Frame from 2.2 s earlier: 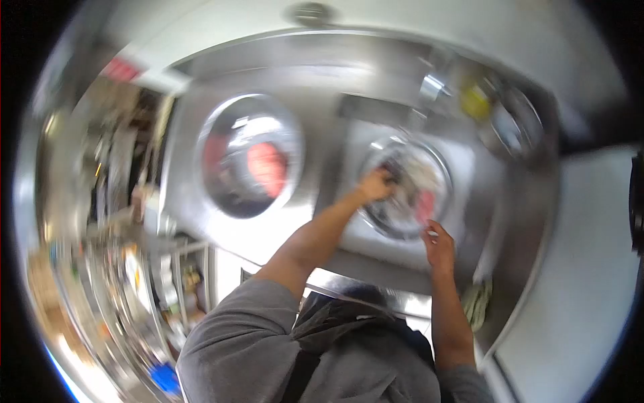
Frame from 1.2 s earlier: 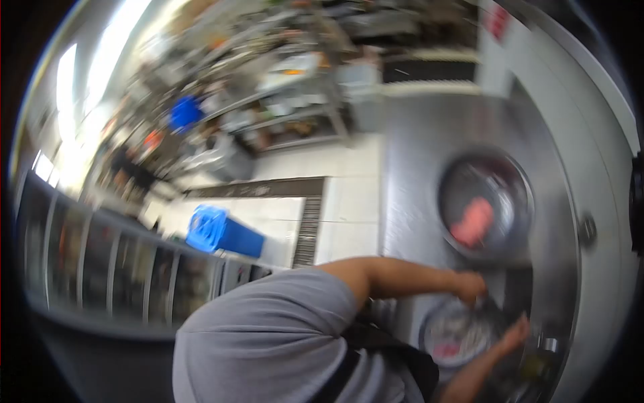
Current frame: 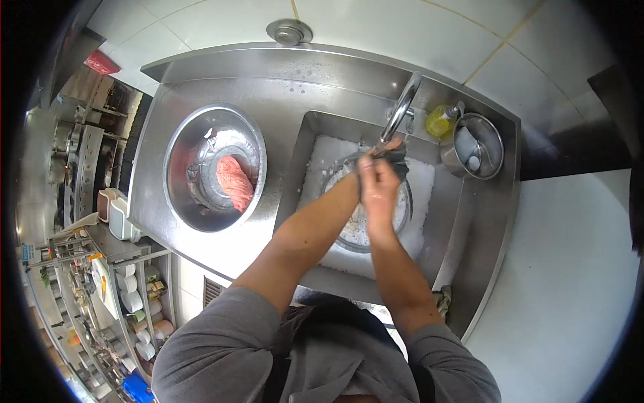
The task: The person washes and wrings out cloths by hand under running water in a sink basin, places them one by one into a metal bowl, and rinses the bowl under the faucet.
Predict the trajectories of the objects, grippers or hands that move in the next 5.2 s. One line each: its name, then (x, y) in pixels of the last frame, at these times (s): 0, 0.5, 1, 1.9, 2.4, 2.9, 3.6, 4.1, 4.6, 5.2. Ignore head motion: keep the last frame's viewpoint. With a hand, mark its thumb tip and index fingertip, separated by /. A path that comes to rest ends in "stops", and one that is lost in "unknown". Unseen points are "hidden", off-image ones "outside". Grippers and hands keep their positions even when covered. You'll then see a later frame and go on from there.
dark gray cloth: (392, 161) (381, 165) (375, 156) (438, 173) (392, 179) (355, 142) (358, 197) (330, 233) (342, 238) (310, 273)
left hand: (392, 143)/(399, 149) (375, 167)/(385, 157) (368, 143)/(381, 144) (385, 160)/(384, 158) (386, 157)/(385, 153) (326, 137)/(329, 125) (354, 160)/(365, 166) (339, 238)/(358, 220) (333, 240)/(342, 228) (312, 282)/(321, 286)
right hand: (380, 157)/(382, 164) (383, 167)/(387, 156) (362, 157)/(370, 162) (472, 163)/(478, 152) (410, 182)/(415, 174) (367, 158)/(379, 143) (343, 213)/(379, 182) (352, 216)/(353, 208) (339, 238)/(345, 221) (330, 266)/(321, 255)

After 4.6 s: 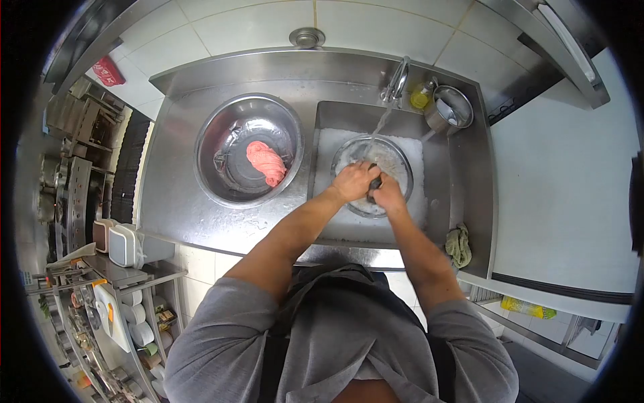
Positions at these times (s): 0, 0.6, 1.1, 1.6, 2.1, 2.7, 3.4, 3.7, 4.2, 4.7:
dark gray cloth: (374, 182) (367, 195) (381, 175) (377, 186) (361, 199) (366, 195) (352, 153) (364, 187) (457, 260) (410, 245)
left hand: (369, 184)/(375, 169) (373, 197)/(377, 206) (375, 181)/(380, 163) (370, 184)/(376, 174) (334, 198)/(338, 194) (336, 182)/(338, 169) (316, 163)/(323, 131) (279, 164)/(301, 135) (229, 286)/(275, 301) (339, 331)/(401, 293)
right hand: (371, 186)/(372, 172) (381, 188)/(374, 176) (388, 174)/(381, 162) (369, 193)/(371, 185) (381, 207)/(385, 198) (400, 208)/(409, 196) (391, 132)/(387, 127) (439, 155)/(417, 138) (326, 312)/(300, 287) (366, 281)/(351, 266)

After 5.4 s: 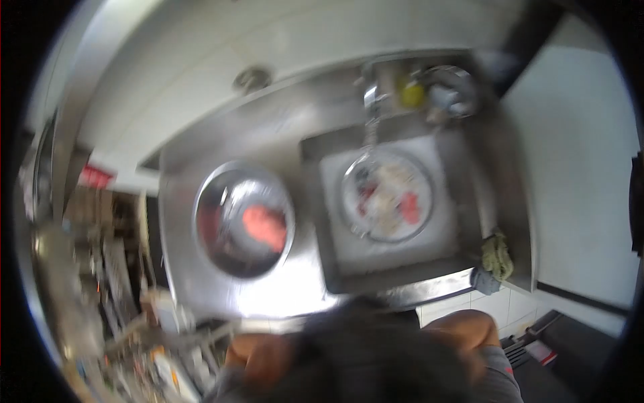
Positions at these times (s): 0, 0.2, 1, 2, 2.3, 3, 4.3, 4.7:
dark gray cloth: (377, 361) (429, 309) (364, 145) (384, 155) (367, 154) (386, 183) (383, 196) (243, 223)
left hand: outside (360, 313)/(398, 265) (366, 133)/(360, 130) (374, 122)/(379, 126) (366, 131)/(366, 122) (373, 185)/(376, 168) (372, 206)/(369, 190) (259, 226)/(236, 214)
right hand: (342, 368)/(334, 361) (407, 317)/(402, 310) (364, 149)/(367, 132) (386, 157)/(397, 125) (375, 144)/(370, 129) (379, 189)/(378, 175) (379, 205)/(375, 188) (352, 127)/(352, 130)

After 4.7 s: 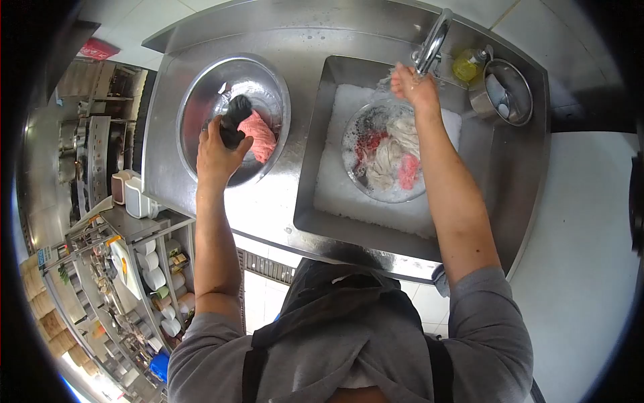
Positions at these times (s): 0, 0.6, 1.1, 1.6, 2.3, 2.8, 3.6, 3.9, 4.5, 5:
dark gray cloth: (234, 121) (222, 141) stops
rust-red cloth: (368, 145) (381, 137) (408, 120) (385, 111) (420, 100) (386, 99) (370, 136) (386, 133) (378, 151) (391, 146)
left hand: (249, 133)/(227, 112) (387, 134)/(376, 136) (411, 101)/(405, 104) (404, 80)/(399, 82) (423, 85)/(419, 92) (364, 92)/(381, 99) (385, 123)/(393, 114) (381, 141)/(382, 127) (373, 166)/(370, 164) (383, 164)/(382, 158)
right hand: (397, 67)/(395, 70) (431, 215)/(434, 208) (432, 178)/(433, 170) (397, 109)/(400, 99) (412, 108)/(424, 90) (404, 104)/(408, 79) (377, 120)/(377, 109) (386, 127)/(381, 120) (387, 172)/(387, 152) (394, 145)/(392, 139)

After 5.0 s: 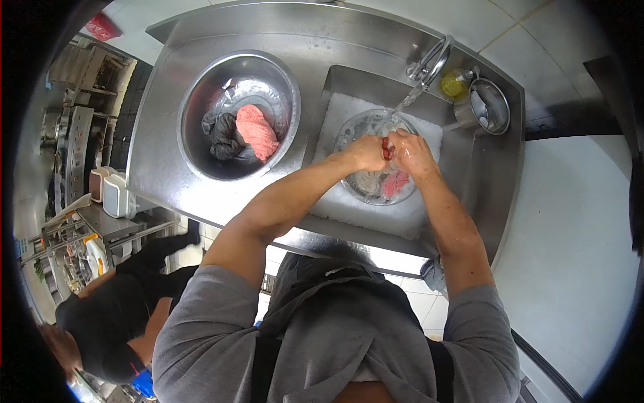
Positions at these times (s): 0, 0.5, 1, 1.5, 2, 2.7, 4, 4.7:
rust-red cloth: (387, 149) (383, 134) (254, 101) stops
off-white cloth: (368, 181) (368, 181) (368, 181) (377, 171) (395, 132) (398, 113) (406, 91) (393, 139)
left hand: (384, 163)/(382, 158) (369, 131)/(370, 120) (339, 114)/(329, 86) (386, 149)/(379, 145) (392, 111)/(386, 111) (417, 90)/(417, 89) (409, 72)/(412, 66) (385, 100)/(394, 103)
right hand: (394, 147)/(392, 141) (382, 135)/(383, 125) (409, 96)/(402, 106) (426, 220)/(427, 213) (426, 178)/(428, 170) (400, 113)/(400, 110) (388, 110)/(397, 96) (395, 162)/(411, 139)

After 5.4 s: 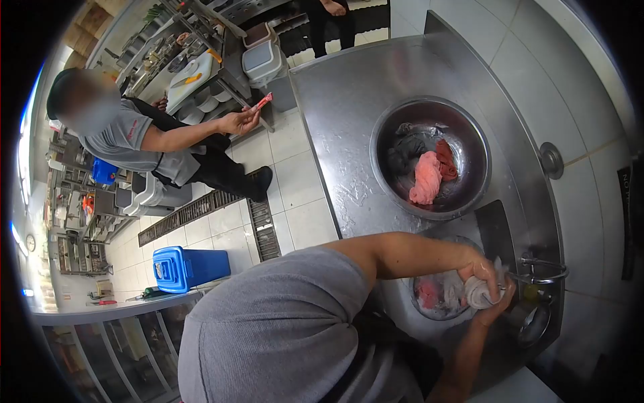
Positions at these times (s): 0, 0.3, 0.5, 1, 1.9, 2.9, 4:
off-white cloth: (482, 290) (482, 281) (465, 286) (459, 289) (454, 291) (459, 290) (479, 195)
red sachet stick: (262, 103) (262, 103) (262, 103) (262, 103) (317, 109) hidden hidden
left hand: (494, 297)/(497, 299) (467, 285)/(473, 279) (457, 280)/(467, 277) (392, 273)/(410, 260) (338, 130)/(335, 126) (297, 248)/(303, 247) (323, 243)/(326, 239)
right hand: (498, 281)/(507, 275) (475, 275)/(486, 268) (457, 284)/(465, 275) (453, 299)/(464, 291) (444, 304)/(460, 300) (452, 299)/(467, 296) (479, 242)/(508, 238)

